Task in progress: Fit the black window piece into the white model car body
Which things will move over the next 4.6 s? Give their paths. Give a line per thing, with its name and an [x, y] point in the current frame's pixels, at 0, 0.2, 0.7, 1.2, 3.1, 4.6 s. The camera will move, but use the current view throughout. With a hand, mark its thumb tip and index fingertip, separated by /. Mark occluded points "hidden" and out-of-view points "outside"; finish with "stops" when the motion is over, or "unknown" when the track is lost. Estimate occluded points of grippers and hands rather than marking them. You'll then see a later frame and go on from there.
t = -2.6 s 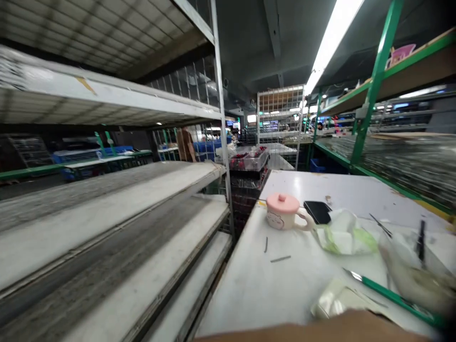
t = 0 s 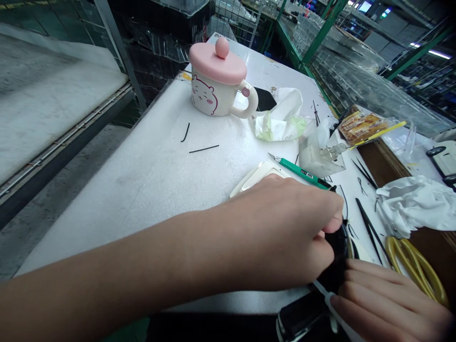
white model car with black windows: [321, 261] [320, 262] [319, 258] [298, 241] [261, 216] [282, 237]
black tweezers: [370, 230] [370, 230] [370, 230] [370, 230] outside [429, 300]
small translucent glue bottle with long nozzle: [343, 318] [345, 320] [356, 328] hidden hidden [434, 177]
left hand: [308, 235]/[315, 239] [307, 234]/[316, 240] [310, 239]/[312, 241] [308, 235]/[307, 237] [293, 264]/[290, 246] [333, 278]/[345, 282]
right hand: outside/[328, 316] outside/[335, 323] outside/[350, 331] [410, 192]/[433, 166] unknown

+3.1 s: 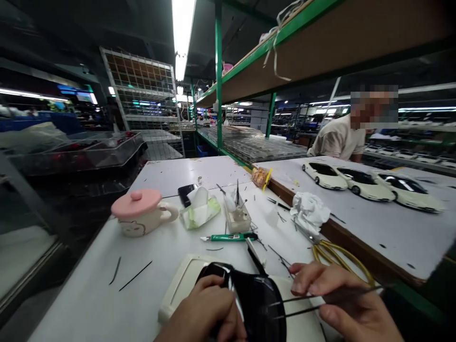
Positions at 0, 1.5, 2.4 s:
white model car with black windows: [246, 304] [252, 323] [255, 324]
black tweezers: [328, 301] [324, 313] [338, 338]
left hand: outside outside outside/[239, 325]
right hand: [328, 314]/[318, 301] [299, 336]/[291, 312] outside

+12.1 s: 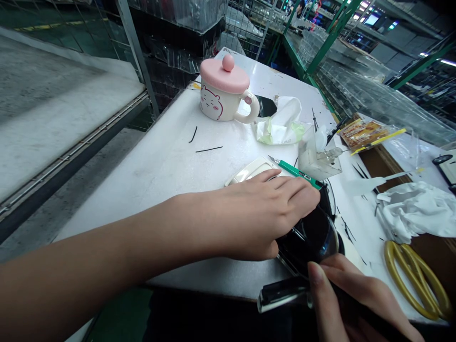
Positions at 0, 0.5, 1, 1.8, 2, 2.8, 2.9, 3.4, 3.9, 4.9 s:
white model car with black windows: [303, 236] [307, 239] [308, 245] [305, 242] [304, 243] [307, 248] [306, 248] [304, 247] [314, 248] [296, 221]
black tweezers: hidden [416, 324] [386, 272] [369, 243] stops
thin needle tool: hidden hidden hidden [349, 143] [455, 115] [364, 260] [354, 263] [344, 262] [409, 138] hidden
left hand: [274, 225]/[300, 222] [276, 231]/[297, 228] [270, 233]/[292, 220] [278, 239]/[299, 220] [276, 240]/[299, 220] [271, 236]/[301, 225] [272, 237]/[300, 226] [268, 295]/[312, 222] [272, 331]/[321, 209] [276, 245]/[288, 173]

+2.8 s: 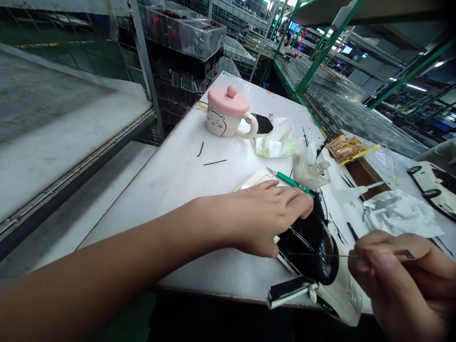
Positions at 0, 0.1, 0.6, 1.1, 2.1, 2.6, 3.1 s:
white model car with black windows: [306, 247] [306, 247] [304, 246] [312, 246] [295, 224] [302, 230] [350, 241]
thin needle tool: [353, 255] [345, 257] [337, 258] [377, 156] hidden hidden hidden
left hand: [275, 238]/[300, 228] [276, 240]/[300, 229] [276, 290]/[309, 225] [282, 319]/[316, 214] [280, 245]/[286, 183] [271, 252]/[294, 176] [282, 248]/[340, 185]
right hand: [369, 254]/[378, 269] [355, 259]/[360, 268] [346, 262]/[350, 271] [389, 153]/[391, 168] [334, 190]/[322, 176] [338, 231]/[341, 211] [395, 261]/[395, 233]

